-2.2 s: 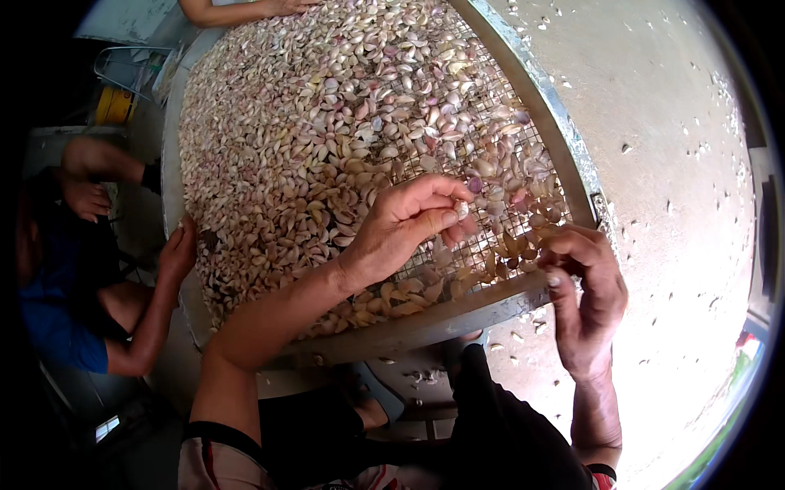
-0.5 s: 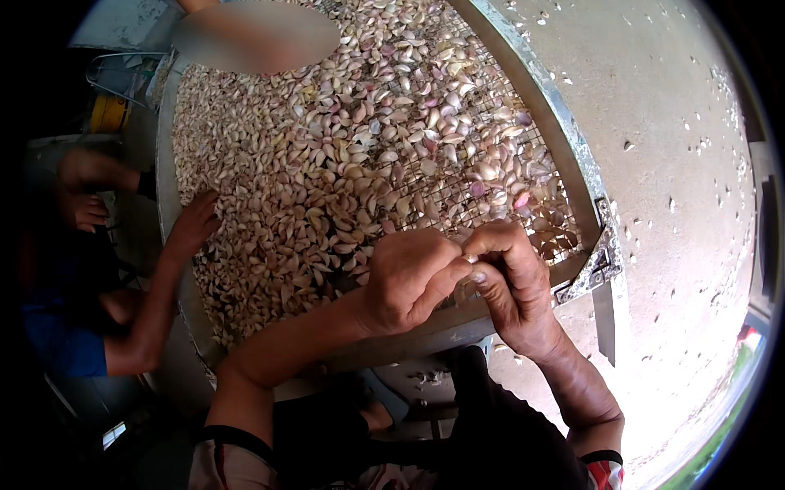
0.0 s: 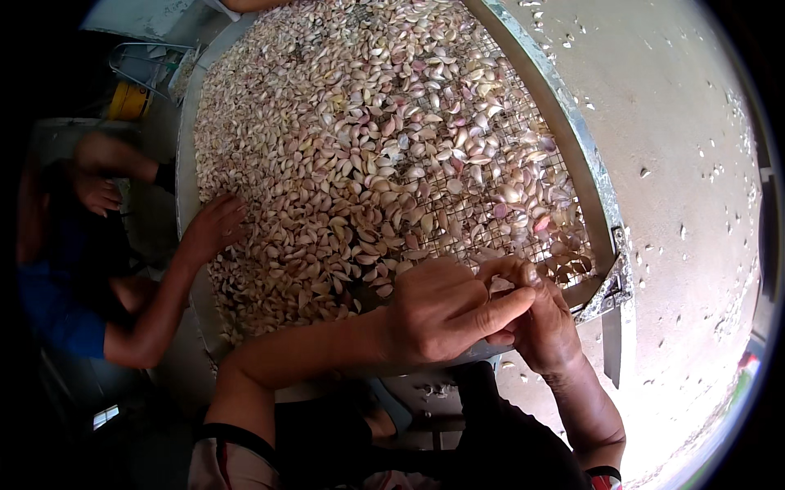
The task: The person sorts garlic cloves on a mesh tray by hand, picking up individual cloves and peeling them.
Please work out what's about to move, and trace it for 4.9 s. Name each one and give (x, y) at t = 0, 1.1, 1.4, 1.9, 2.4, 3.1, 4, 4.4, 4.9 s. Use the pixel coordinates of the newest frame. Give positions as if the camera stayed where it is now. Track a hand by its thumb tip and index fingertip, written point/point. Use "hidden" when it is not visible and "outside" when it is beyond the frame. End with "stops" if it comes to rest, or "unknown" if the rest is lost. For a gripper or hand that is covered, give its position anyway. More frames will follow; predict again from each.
white papery garlic clove: hidden hidden hidden hidden hidden (473, 223) (498, 264) (509, 283) hidden
left hand: (512, 327)/(533, 294) (475, 213)/(488, 189) (559, 234)/(570, 202) (428, 189)/(428, 176) (479, 205)/(483, 196) (460, 223)/(472, 211) (479, 170)/(489, 164) (481, 182)/(485, 178) (494, 160)/(506, 154)
right hand: (527, 264)/(491, 283) (538, 353)/(547, 345) (528, 358)/(536, 352) (479, 353)/(489, 341) (477, 334)/(482, 321) (496, 301)/(503, 266) (514, 277)/(512, 266) (506, 274)/(508, 280) (490, 292)/(497, 289)

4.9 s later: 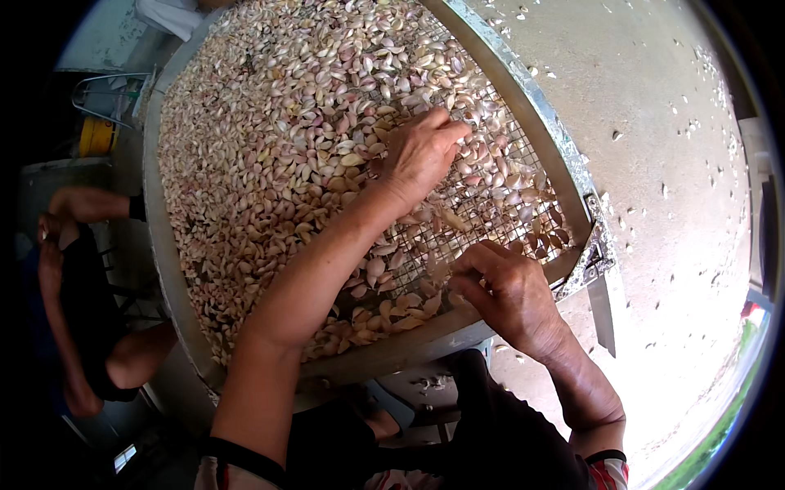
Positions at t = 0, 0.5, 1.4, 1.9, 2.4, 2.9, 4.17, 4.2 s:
white garlic clove: hidden hidden (483, 247) (458, 254) (461, 258) (463, 271) hidden hidden
left hand: (453, 142)/(465, 134) (458, 150)/(469, 148) (467, 237)/(473, 225) (379, 211)/(474, 190) (450, 272)/(450, 258) (462, 283)/(457, 276) (399, 287)/(402, 261) (376, 257)/(375, 243)
right hand: (463, 279)/(471, 275) (469, 263)/(469, 255) (484, 268)/(484, 236) (462, 275)/(467, 244) (463, 276)/(468, 255) (479, 283)/(473, 264) (546, 314)/(548, 305) (542, 319)/(545, 310)

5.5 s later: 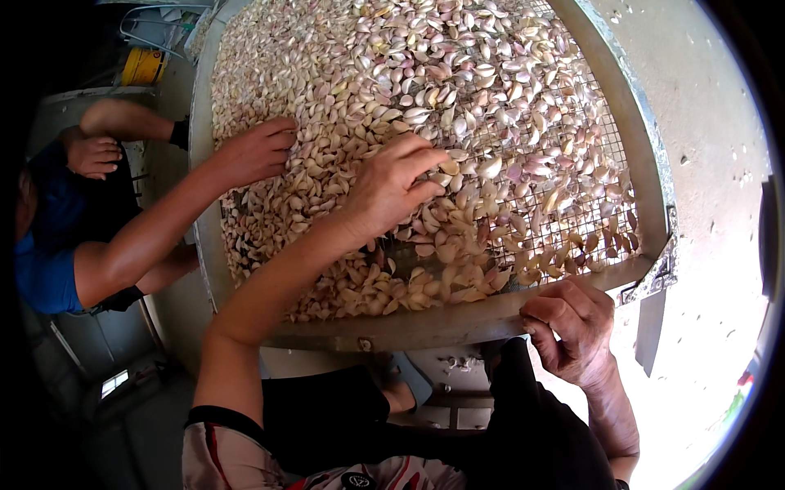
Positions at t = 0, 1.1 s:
left hand: (439, 176)/(441, 158) (427, 182)/(428, 175)

